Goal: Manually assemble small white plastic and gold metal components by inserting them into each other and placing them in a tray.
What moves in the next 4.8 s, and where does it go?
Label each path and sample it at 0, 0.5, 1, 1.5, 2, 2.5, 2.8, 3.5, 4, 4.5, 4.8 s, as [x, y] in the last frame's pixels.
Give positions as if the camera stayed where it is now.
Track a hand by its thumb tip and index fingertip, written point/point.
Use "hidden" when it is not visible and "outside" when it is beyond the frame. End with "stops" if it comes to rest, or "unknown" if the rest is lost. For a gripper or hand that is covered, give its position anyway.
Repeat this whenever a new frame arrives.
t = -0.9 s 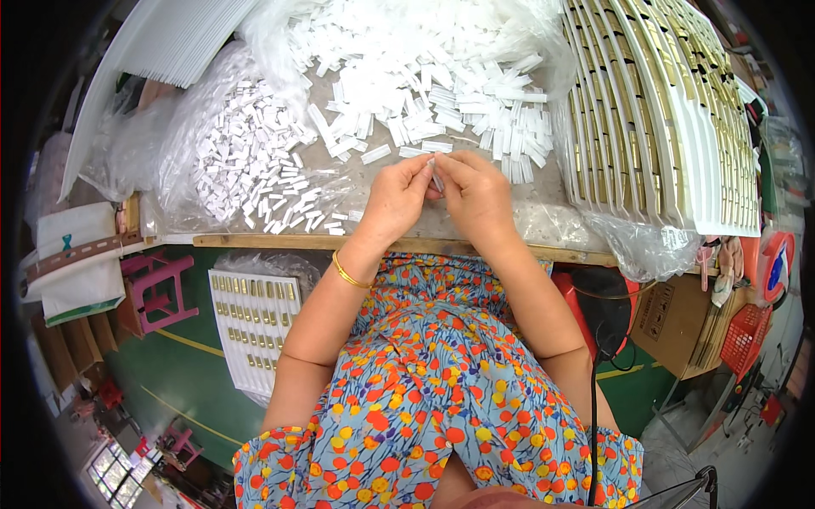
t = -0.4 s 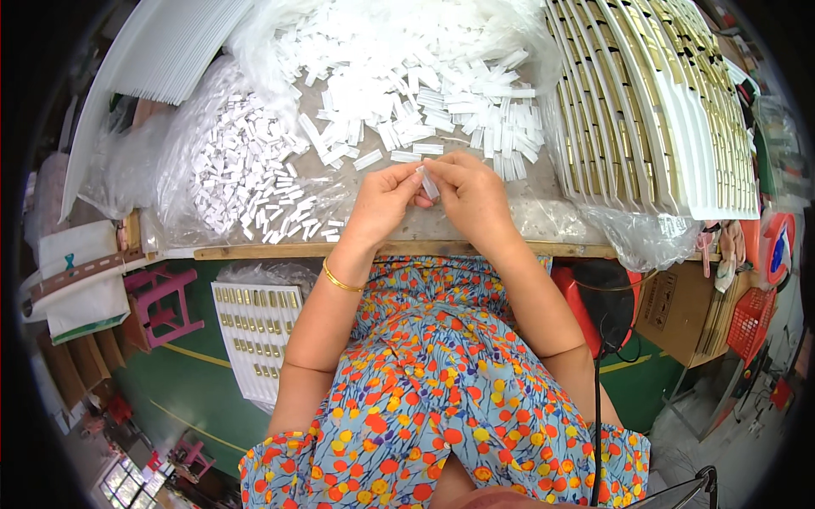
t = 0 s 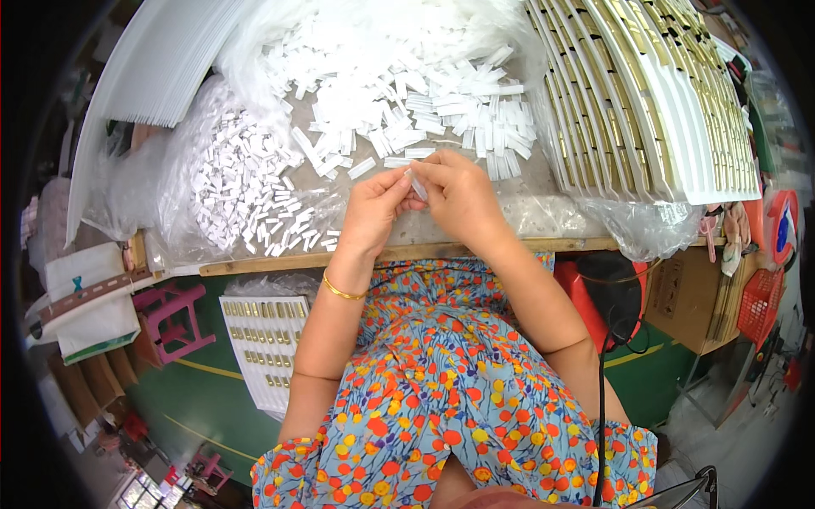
translucent plastic sleeve: [418, 186] [418, 185] [415, 185] [416, 183] [411, 186] [400, 180] [404, 175] [369, 189] [373, 192] [401, 189] [401, 191]
small white plastic insert: hidden hidden hidden hidden hidden hidden hidden hidden hidden [485, 163] [424, 186]
left hand: [407, 175]/[422, 169] [408, 177]/[421, 172] [408, 177]/[419, 169] [408, 175]/[421, 164] [398, 169]/[415, 168] [386, 164]/[400, 161] [390, 163]/[406, 159] [367, 185]/[373, 177] [370, 189]/[378, 181] [397, 188]/[403, 177] [400, 189]/[406, 178]
right hand: [428, 174]/[418, 163] [432, 174]/[422, 163] [426, 179]/[419, 167] [424, 174]/[420, 165] [417, 172]/[413, 162] [411, 193]/[411, 197] [413, 190]/[412, 192] [430, 155]/[425, 146] [515, 144]/[517, 143] [487, 174]/[495, 168] [437, 192]/[433, 179]

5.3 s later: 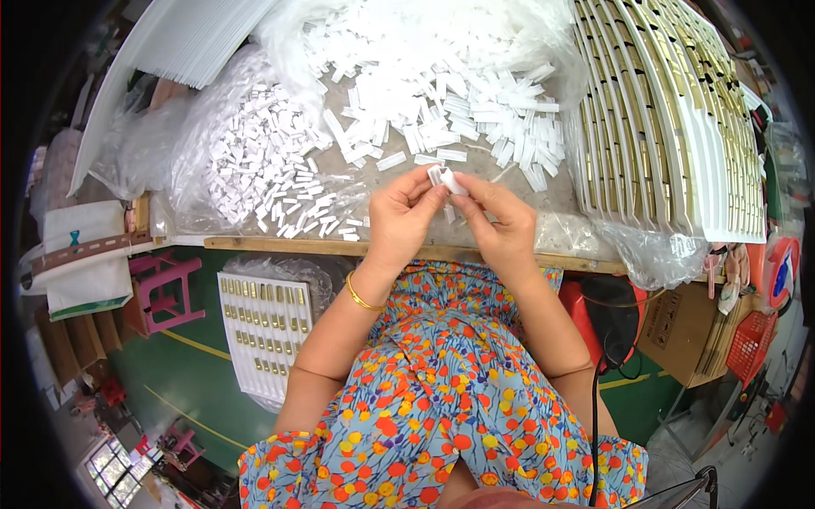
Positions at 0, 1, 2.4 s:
translucent plastic sleeve: [437, 178] [439, 181] [437, 222]
small white plastic insert: [452, 183] [445, 187] [446, 226]
left hand: [442, 187]/[442, 165] [437, 180]/[445, 166] [443, 234]/[441, 214]
right hand: [463, 199]/[462, 176] [456, 198]/[463, 181] [456, 236]/[466, 238]

